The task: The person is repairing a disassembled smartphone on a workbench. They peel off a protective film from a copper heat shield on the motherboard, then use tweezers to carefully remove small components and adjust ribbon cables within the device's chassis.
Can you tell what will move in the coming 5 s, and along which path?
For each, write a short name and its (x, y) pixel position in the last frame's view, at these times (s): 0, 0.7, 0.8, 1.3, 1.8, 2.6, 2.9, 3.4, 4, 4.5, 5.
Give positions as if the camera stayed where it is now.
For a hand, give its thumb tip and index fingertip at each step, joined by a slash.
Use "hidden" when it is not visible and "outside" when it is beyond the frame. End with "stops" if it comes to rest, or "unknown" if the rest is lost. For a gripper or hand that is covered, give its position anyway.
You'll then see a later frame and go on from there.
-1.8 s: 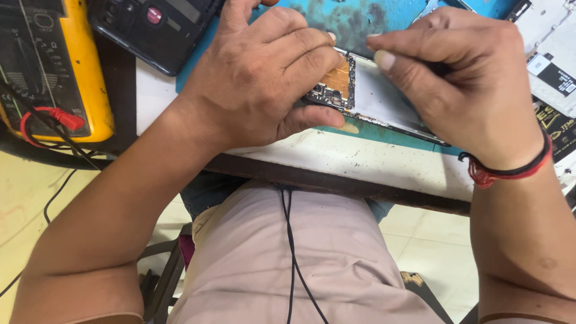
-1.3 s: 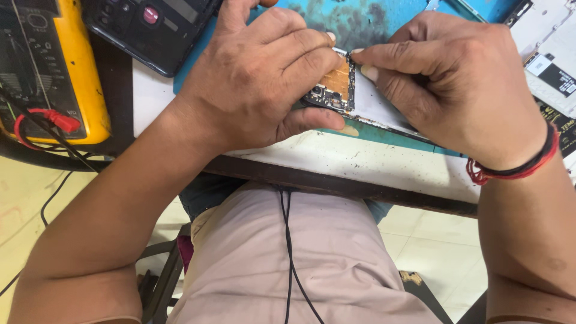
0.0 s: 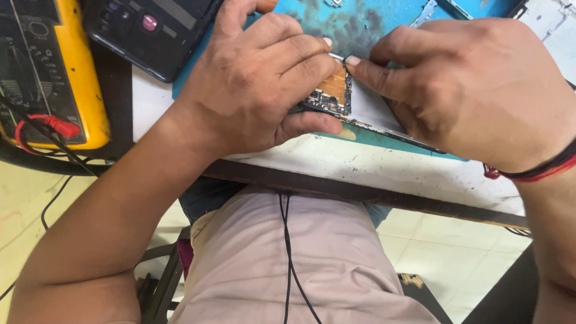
opened phone chassis with copper shield: (364, 99) (362, 100) (359, 100) (362, 103) (378, 110) stops
orange ribbon cable: hidden (411, 77) (411, 77) (397, 78) (482, 111) (465, 118) (460, 118) (436, 153) (401, 170) (376, 182) hidden
left hand: (327, 136)/(321, 67) (325, 136)/(328, 68) (317, 135)/(332, 66) (329, 142)/(334, 70) (354, 246)/(356, 185) (387, 242)/(392, 204) (388, 241)/(396, 207) (402, 201)/(409, 169) (377, 231)/(387, 219) (368, 208)/(386, 174) (365, 196)/(384, 182)
right hand: (387, 86)/(359, 69) (424, 103)/(418, 46) (452, 109)/(468, 59) (397, 77)/(407, 66) (509, 124)/(479, 126) (486, 123)/(470, 126) (481, 118)/(469, 125) (431, 163)/(428, 153) (375, 222)/(379, 196) (393, 183)/(379, 179) (382, 193)/(373, 183)

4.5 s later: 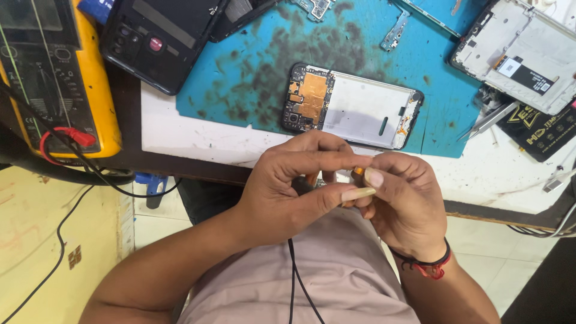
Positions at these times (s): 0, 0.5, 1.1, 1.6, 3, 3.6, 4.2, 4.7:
opened phone chassis with copper shield: (352, 105) (352, 105) (352, 105) (334, 101) (336, 104) (336, 104) (338, 103) (342, 104)
orange ribbon cable: (357, 172) hidden hidden (334, 79) (329, 89) (326, 90) (349, 99) (360, 95)
left hand: (347, 195)/(361, 161) (342, 182)/(359, 168) (319, 160)/(330, 124) (320, 142)/(311, 83) (314, 133)/(308, 93) (315, 132)/(307, 95) (313, 129)/(309, 90) (323, 133)/(323, 87)
right hand: (377, 174)/(365, 171) (367, 184)/(359, 175) (367, 138)/(364, 138) (339, 70)/(355, 87) (334, 85)/(355, 88) (334, 85)/(354, 87) (357, 80)/(370, 82) (377, 81)/(391, 69)

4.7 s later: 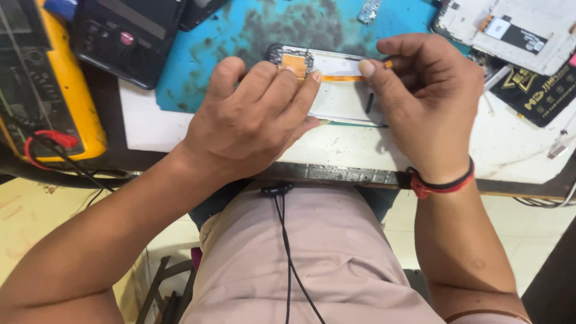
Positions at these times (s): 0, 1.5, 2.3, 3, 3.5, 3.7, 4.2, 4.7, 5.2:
opened phone chassis with copper shield: (335, 88) (345, 86) (326, 85) (323, 81) (319, 77) (322, 78) (322, 78) (323, 78) (328, 78)
orange ribbon cable: (353, 78) (321, 79) (330, 75) (316, 74) (312, 70) (315, 69) (316, 68) (328, 72) (342, 72)
left hand: (318, 120)/(314, 71) (376, 128)/(384, 76) (298, 119)/(291, 83) (298, 118)/(292, 79) (302, 108)/(289, 66) (305, 107)/(289, 61) (294, 91)/(298, 61) (293, 91)/(289, 66) (298, 96)/(303, 60)
right hand: (369, 63)/(383, 49) (422, 87)/(427, 71) (332, 112)/(337, 78) (335, 120)/(330, 72) (331, 119)/(321, 69) (328, 124)/(322, 68) (321, 132)/(324, 64) (345, 134)/(345, 70) (349, 140)/(350, 66)

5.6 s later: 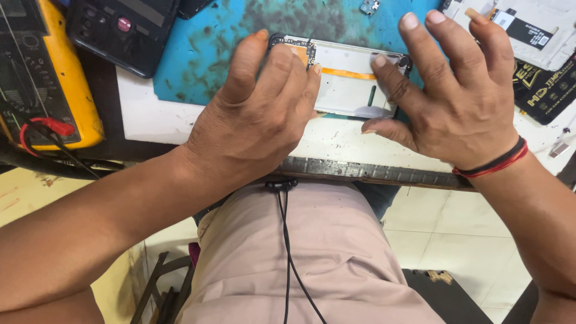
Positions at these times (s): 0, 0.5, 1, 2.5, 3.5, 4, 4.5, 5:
opened phone chassis with copper shield: (335, 78) (340, 75) (363, 60) stops
orange ribbon cable: (353, 75) (347, 55) (381, 33) stops
metal tweezers: (499, 72) (499, 72) (499, 72) (525, 83) (546, 84) (555, 82) outside outside
left hand: (302, 96)/(306, 57) (312, 102)/(307, 56) (314, 124)/(281, 45) (308, 118)/(279, 58) (307, 115)/(277, 52) (306, 117)/(279, 54) (303, 112)/(278, 52) (305, 112)/(280, 51)
right hand: (365, 133)/(376, 56) (370, 124)/(387, 75) (363, 126)/(407, 50) (505, 92)/(535, 93) (526, 83)/(566, 89) (530, 85)/(570, 89) (443, 75)/(462, 75) outside

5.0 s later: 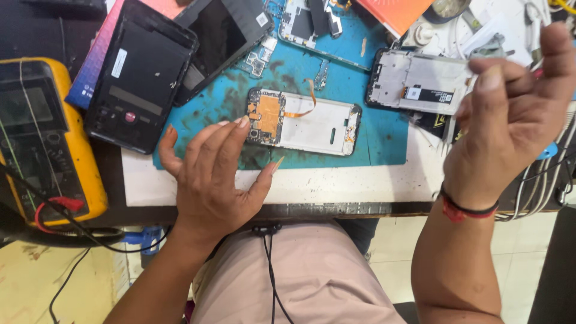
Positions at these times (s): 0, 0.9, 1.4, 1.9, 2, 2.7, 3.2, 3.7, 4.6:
silver-backed phone display assembly: (423, 82) (440, 85) (428, 89) (417, 104) (388, 115) (529, 80) (505, 82) stops
left hand: (272, 164)/(245, 124) (271, 166)/(244, 126) (272, 164)/(244, 124) (302, 184)/(281, 138) (319, 178)/(298, 126) (291, 156)/(267, 81) (290, 155)/(269, 82) (290, 156)/(266, 86) (369, 151)/(376, 140)
right hand: (491, 76)/(545, 42) (372, 90)/(381, 75) (428, 125)/(455, 67) (411, 138)/(482, 79) (381, 152)/(461, 84) (499, 108)/(571, 88) (462, 66)/(454, 54) (515, 47)/(512, 43) (400, 142)/(397, 134)

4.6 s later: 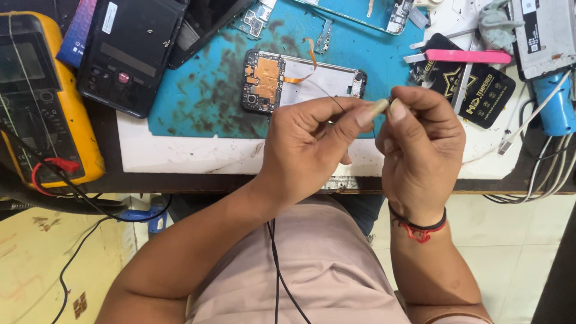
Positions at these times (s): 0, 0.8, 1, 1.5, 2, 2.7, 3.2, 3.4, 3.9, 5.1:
opened phone chassis with copper shield: (304, 85) (304, 85) (304, 85) (304, 85) (306, 92) (333, 126) (337, 124) stops
small circuit board with antenna wire: (389, 102) (394, 78) (395, 71) (355, 95) (358, 83) (351, 84) (351, 79) (351, 76) (346, 76) (344, 74)
left hand: (369, 114)/(377, 104) (334, 140)/(329, 127) (354, 139)/(342, 131) (339, 123)/(341, 94) (310, 132)/(285, 36) (328, 161)/(309, 104) (338, 101)/(342, 57) (335, 95)/(339, 64) (326, 96)/(337, 65) (332, 92)/(327, 77)
right hand: (403, 107)/(402, 98) (415, 72)/(424, 70) (420, 68)/(434, 60) (353, 116)/(367, 104) (353, 97)/(368, 95) (358, 94)/(365, 89) (356, 91)/(362, 86) (356, 88)/(361, 81) (354, 87)/(356, 80) (354, 87)/(357, 81)

